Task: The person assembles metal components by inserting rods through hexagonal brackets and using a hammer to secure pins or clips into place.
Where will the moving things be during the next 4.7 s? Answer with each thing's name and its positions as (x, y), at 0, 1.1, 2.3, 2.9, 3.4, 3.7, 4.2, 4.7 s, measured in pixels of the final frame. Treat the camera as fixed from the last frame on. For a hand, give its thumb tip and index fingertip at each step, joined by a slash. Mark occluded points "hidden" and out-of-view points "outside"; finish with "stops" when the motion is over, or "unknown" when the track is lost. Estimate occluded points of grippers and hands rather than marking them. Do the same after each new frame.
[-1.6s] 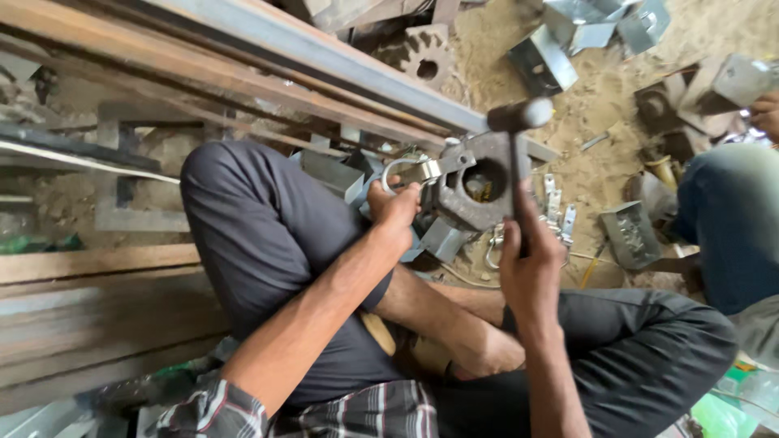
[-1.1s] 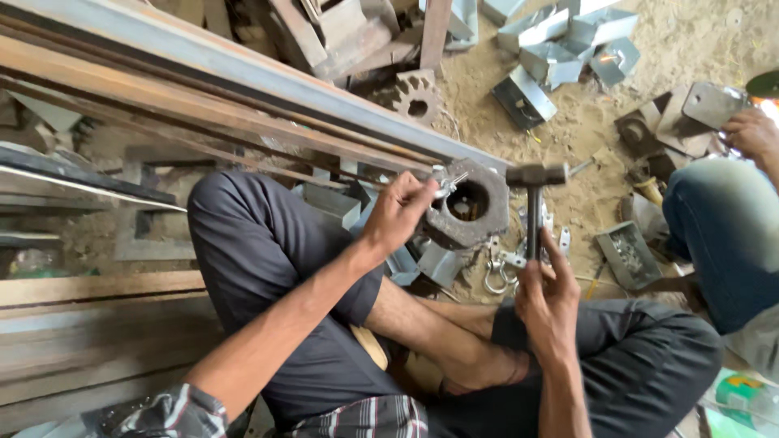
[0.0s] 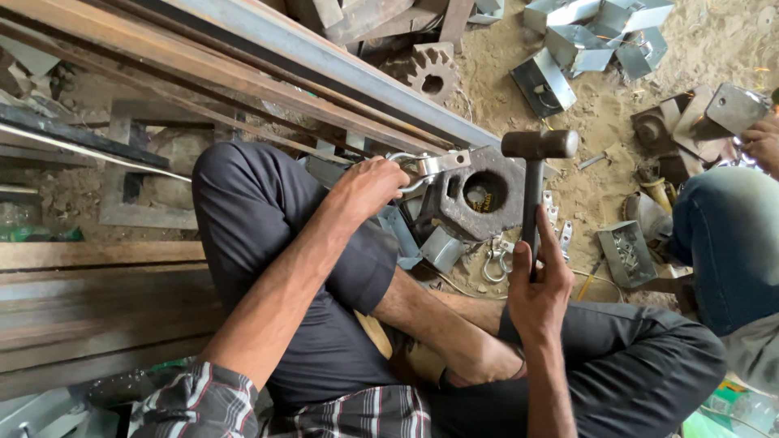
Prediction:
ball-peen hammer: (533, 189) (508, 174) (540, 155) (598, 132) (603, 129) (555, 195) (530, 195) (486, 192)
metal ring with strap clip: (425, 167) (431, 170) (413, 131) (408, 127) (415, 127) (425, 135) (437, 166) (429, 166)
left hand: (400, 193)/(400, 187) (403, 198)/(401, 193) (415, 125)/(401, 132) (409, 125)/(398, 128) (418, 121)/(404, 129) (424, 123)/(410, 158) (410, 157)/(416, 165) (424, 158)/(415, 151)
right hand: (520, 244)/(544, 209) (503, 230)/(514, 186) (560, 185)/(553, 161) (606, 146)/(597, 135) (610, 158)/(612, 132) (572, 226)/(572, 203) (527, 251)/(544, 211) (488, 243)/(496, 199)

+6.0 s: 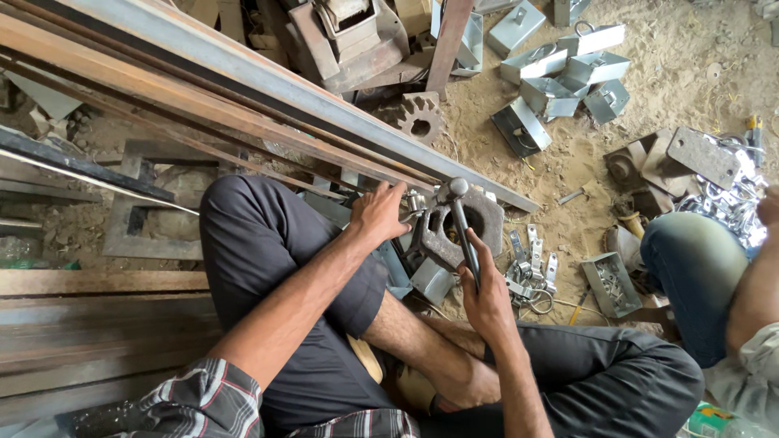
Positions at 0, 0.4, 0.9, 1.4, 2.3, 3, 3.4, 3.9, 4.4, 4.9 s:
ball-peen hammer: (460, 221) (458, 220) (461, 219) (460, 218) (459, 218) (468, 212) (465, 211) (474, 208) (457, 212) (453, 209)
left hand: (406, 231)/(398, 189) (407, 232)/(397, 190) (411, 173)/(408, 128) (415, 176)/(410, 132) (418, 234)/(410, 188) (403, 223)/(410, 197) (402, 227)/(411, 193) (401, 220)/(406, 192) stops
right hand: (465, 270)/(472, 229) (461, 268)/(470, 228) (464, 270)/(474, 228) (462, 269)/(474, 227) (462, 263)/(471, 227) (468, 261)/(479, 222) (464, 263)/(480, 221) (471, 265)/(483, 223) (457, 258)/(467, 217) (460, 255)/(466, 214)

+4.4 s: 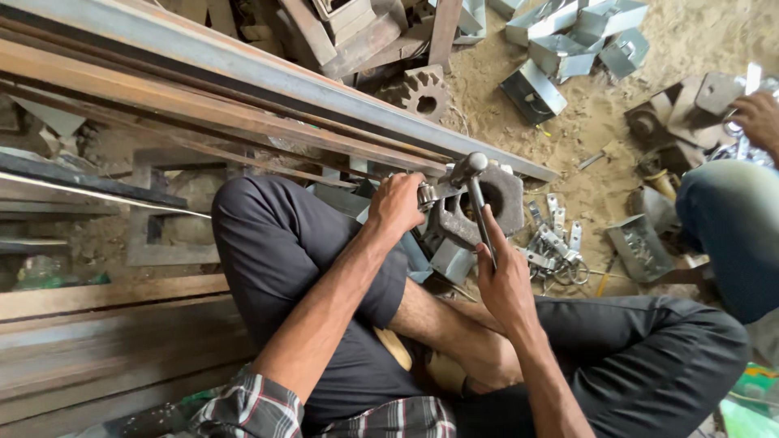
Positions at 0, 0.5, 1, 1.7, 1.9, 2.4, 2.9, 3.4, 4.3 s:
ball-peen hammer: (477, 198) (473, 195) (484, 186) (510, 160) (516, 90) (473, 134) (545, 212) (555, 207) (530, 200)
metal ring with strap clip: (427, 193) (424, 191) (426, 190) (421, 146) (412, 134) (408, 129) (476, 193) (484, 200) (487, 201)
left hand: (418, 214)/(420, 186) (418, 212)/(416, 183) (417, 212)/(415, 190) (419, 173)/(404, 142) (422, 156)/(403, 138) (423, 154)/(403, 132) (463, 211)/(458, 181) (494, 207)/(470, 160) (498, 216)/(471, 164)
right hand: (480, 246)/(488, 202) (483, 243)/(487, 200) (485, 236)/(494, 197) (513, 203)/(518, 161) (524, 154)/(529, 113) (501, 166)/(490, 135) (548, 257)/(562, 224) (548, 258)/(566, 222) (522, 246)/(538, 205)

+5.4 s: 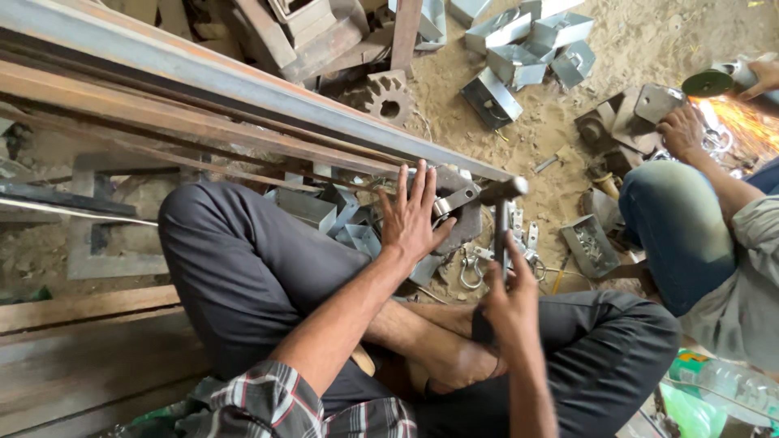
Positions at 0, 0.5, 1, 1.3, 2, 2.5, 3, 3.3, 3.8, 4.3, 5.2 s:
ball-peen hammer: (502, 221) (509, 226) (512, 226) (501, 214) (483, 216) (485, 220) (511, 208) (483, 210) (499, 213) (488, 213) (460, 208)
metal ring with strap clip: (444, 204) (450, 196) (447, 199) (440, 200) (443, 207) (440, 206) (444, 202) (441, 206) (438, 199) (421, 189) (407, 173)
left hand: (456, 217)/(430, 165) (451, 211)/(433, 194) (446, 196)/(426, 179) (450, 204)/(432, 164) (458, 221)/(432, 169) (455, 219)/(429, 168) (456, 220)/(429, 167) (456, 220)/(430, 167) (452, 210)/(430, 185) (436, 189)/(421, 180) (402, 162)/(410, 168)
right hand: (497, 251)/(523, 222) (499, 262)/(515, 234) (500, 261)/(518, 234) (492, 257)/(514, 220) (473, 263)/(494, 222) (476, 268)/(497, 226) (492, 258)/(515, 221) (473, 257)/(490, 215) (486, 256)/(507, 223) (480, 254)/(500, 220) (459, 272)/(466, 222)

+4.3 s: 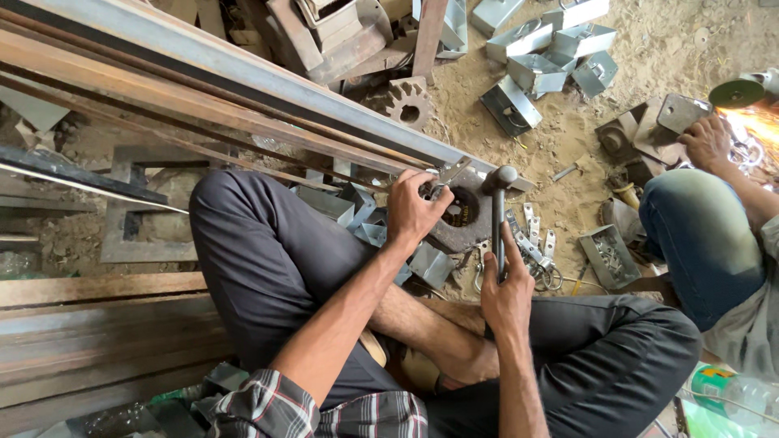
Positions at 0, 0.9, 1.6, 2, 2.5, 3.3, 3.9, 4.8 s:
ball-peen hammer: (498, 212) (471, 207) (475, 215) (520, 213) (510, 198) (499, 197) (508, 195) (531, 173)
metal ring with strap clip: (433, 190) (420, 173) (433, 172) (464, 198) stops
left hand: (448, 190)/(433, 181) (416, 162)/(423, 169) (443, 188)/(427, 169) (470, 212)/(457, 181) (467, 214)/(443, 167) (461, 215)/(437, 167) stops
right hand: (489, 251)/(509, 219) (468, 269)/(476, 220) (469, 250)/(488, 229) (500, 250)/(498, 249) (493, 244)/(490, 227) (486, 238)/(477, 243) (496, 238)/(484, 247) (527, 224)/(511, 247)

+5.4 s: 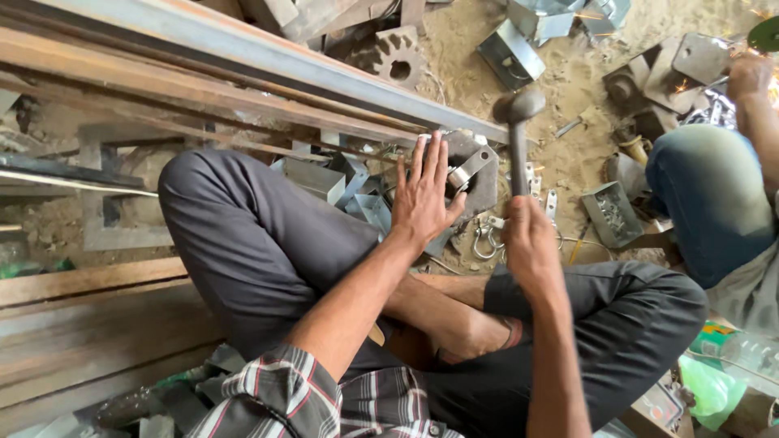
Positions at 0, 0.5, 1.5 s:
ball-peen hammer: (517, 150) (503, 175) (528, 182)
left hand: (462, 196)/(440, 140) (463, 197)/(443, 143) (439, 166)/(439, 158)
right hand: (517, 201)/(504, 224) (502, 220)/(500, 214) (516, 215)/(494, 227)

